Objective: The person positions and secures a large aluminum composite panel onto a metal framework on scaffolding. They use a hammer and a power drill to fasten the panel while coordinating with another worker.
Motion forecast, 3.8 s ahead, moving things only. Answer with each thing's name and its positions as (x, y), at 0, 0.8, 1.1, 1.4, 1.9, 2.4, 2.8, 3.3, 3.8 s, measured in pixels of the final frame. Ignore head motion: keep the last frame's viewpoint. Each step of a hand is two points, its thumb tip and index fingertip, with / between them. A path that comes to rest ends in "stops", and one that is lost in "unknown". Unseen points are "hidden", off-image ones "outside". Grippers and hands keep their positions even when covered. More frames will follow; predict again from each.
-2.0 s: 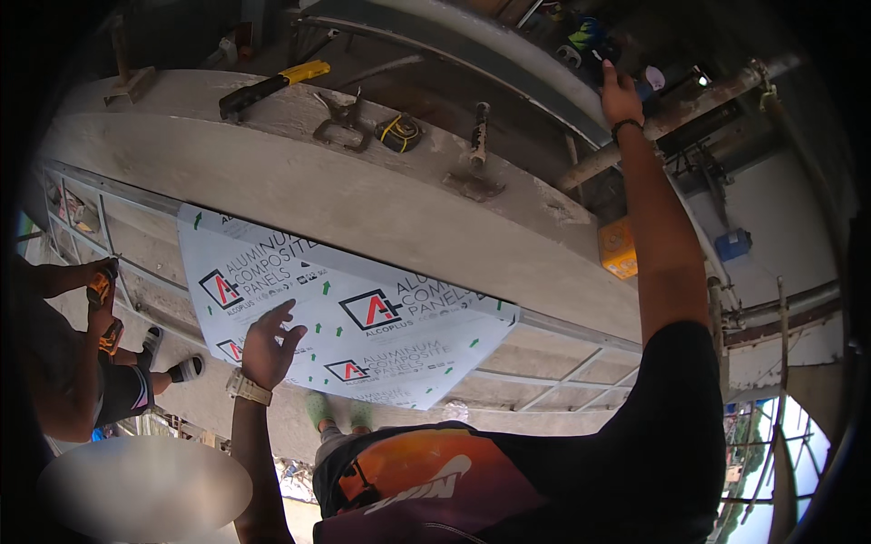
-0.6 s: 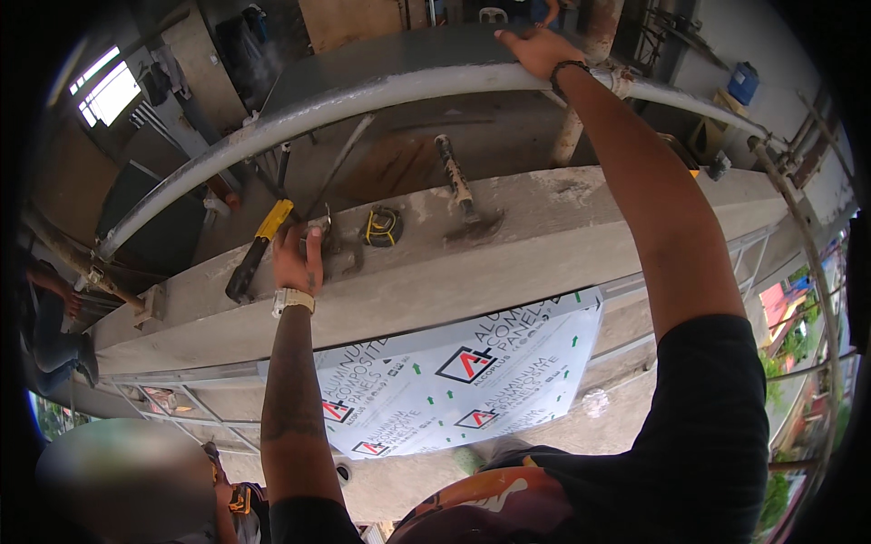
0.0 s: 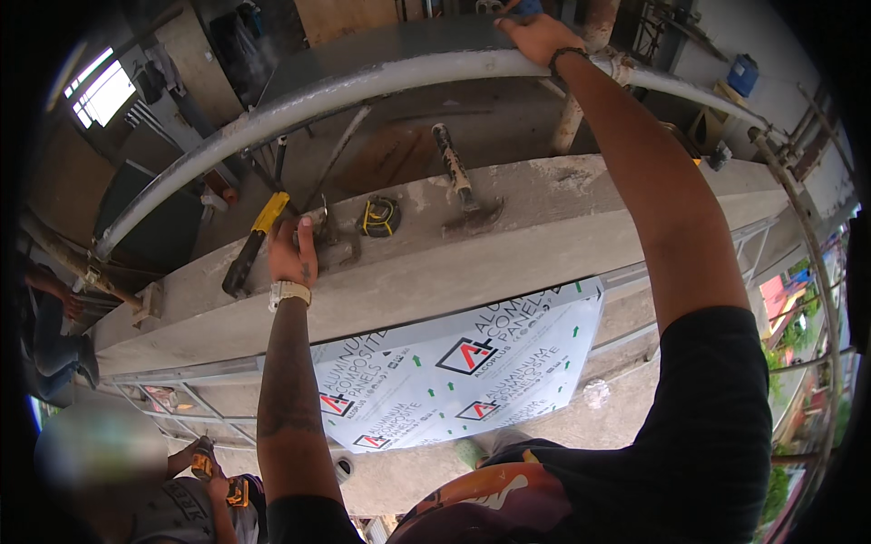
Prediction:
right hand: (500, 25)/(516, 27) (503, 25)/(517, 26) (505, 25)/(521, 26) (505, 24)/(521, 25) (507, 25)/(520, 26) (522, 8)/(533, 10) (549, 13)/(544, 8) (538, 16)/(550, 15) (540, 14)/(547, 15)

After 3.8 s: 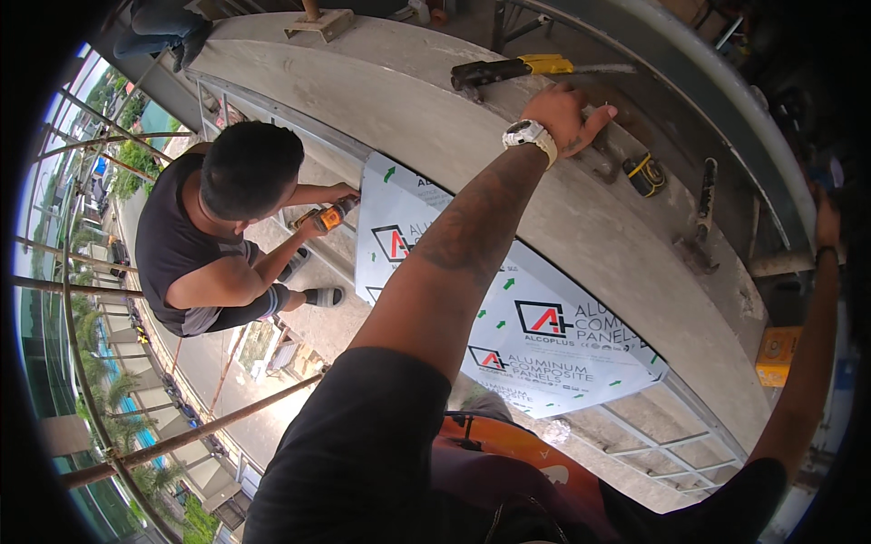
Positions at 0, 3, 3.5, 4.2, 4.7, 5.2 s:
left hand: (613, 115)/(583, 106) (601, 103)/(579, 89) (580, 94)/(569, 89) (579, 100)/(560, 100) (590, 104)/(567, 105) (591, 104)/(568, 107)

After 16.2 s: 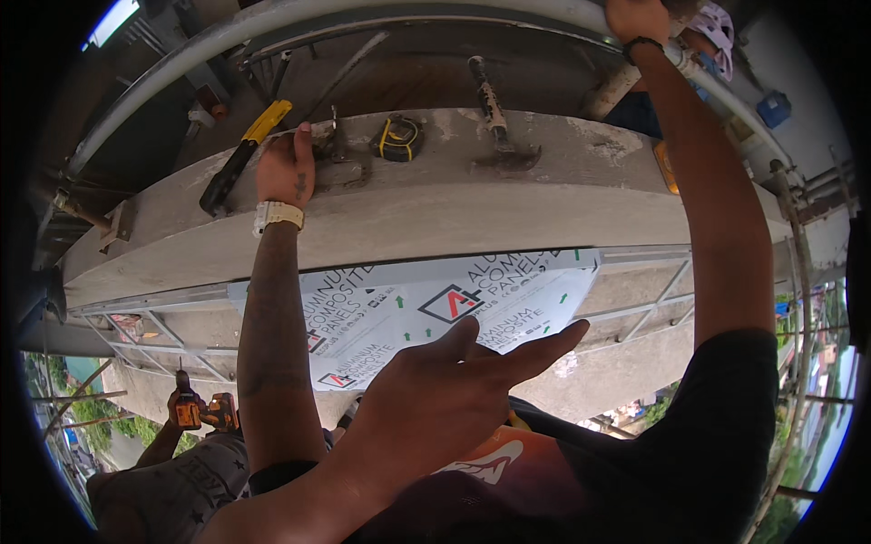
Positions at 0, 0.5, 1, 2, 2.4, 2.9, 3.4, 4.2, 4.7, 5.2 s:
small silver blind rivet: hidden hidden hidden hidden (708, 183) (749, 176) (703, 161) (569, 159) stops
left hand: (302, 131)/(299, 148) (366, 148)/(366, 144) (471, 279)/(493, 239) (282, 133)/(271, 138) (270, 141)/(263, 145) (271, 147)/(261, 153) (291, 131)/(285, 144) (496, 351)/(489, 332) (448, 154)/(485, 164) (492, 379)/(483, 379)
right hand: outside outside (723, 54)/(713, 39) (706, 186)/(705, 187) (708, 185)/(707, 184) (748, 185)/(744, 180) (697, 175)/(687, 158) (634, 244)/(628, 219) outside outside

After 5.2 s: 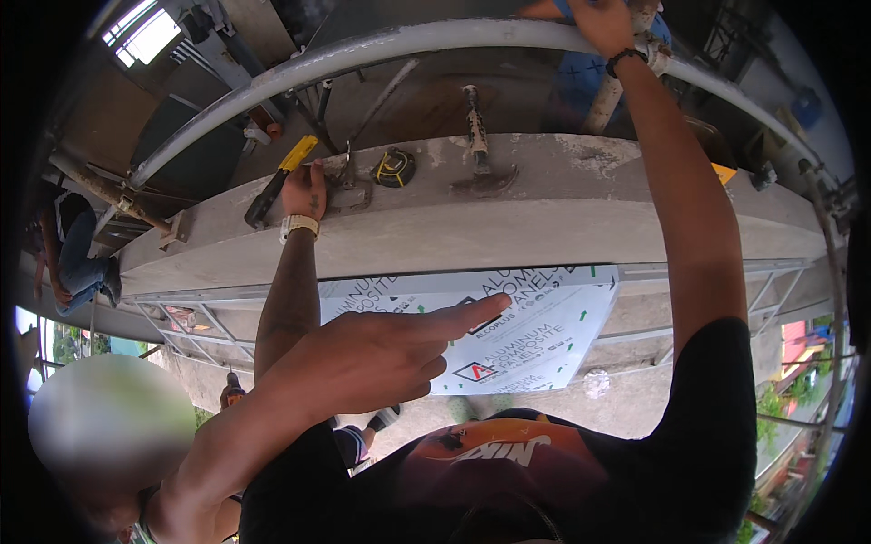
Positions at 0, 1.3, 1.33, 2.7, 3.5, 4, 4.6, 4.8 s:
small silver blind rivet: hidden (734, 206) (732, 202) (464, 207) (450, 235) (447, 225) stops
left hand: (420, 357)/(416, 357) (370, 335)/(399, 295) (370, 335)/(397, 296) (415, 308)/(419, 306) (429, 331)/(453, 303) (438, 320)/(453, 285) (423, 309)/(435, 272) (425, 308)/(436, 273)
right hand: outside (734, 206)/(732, 205) (735, 206)/(733, 203) (485, 218)/(482, 199) (468, 249)/(468, 234) (459, 237)/(458, 215) (457, 235)/(438, 211) (464, 233)/(440, 210)

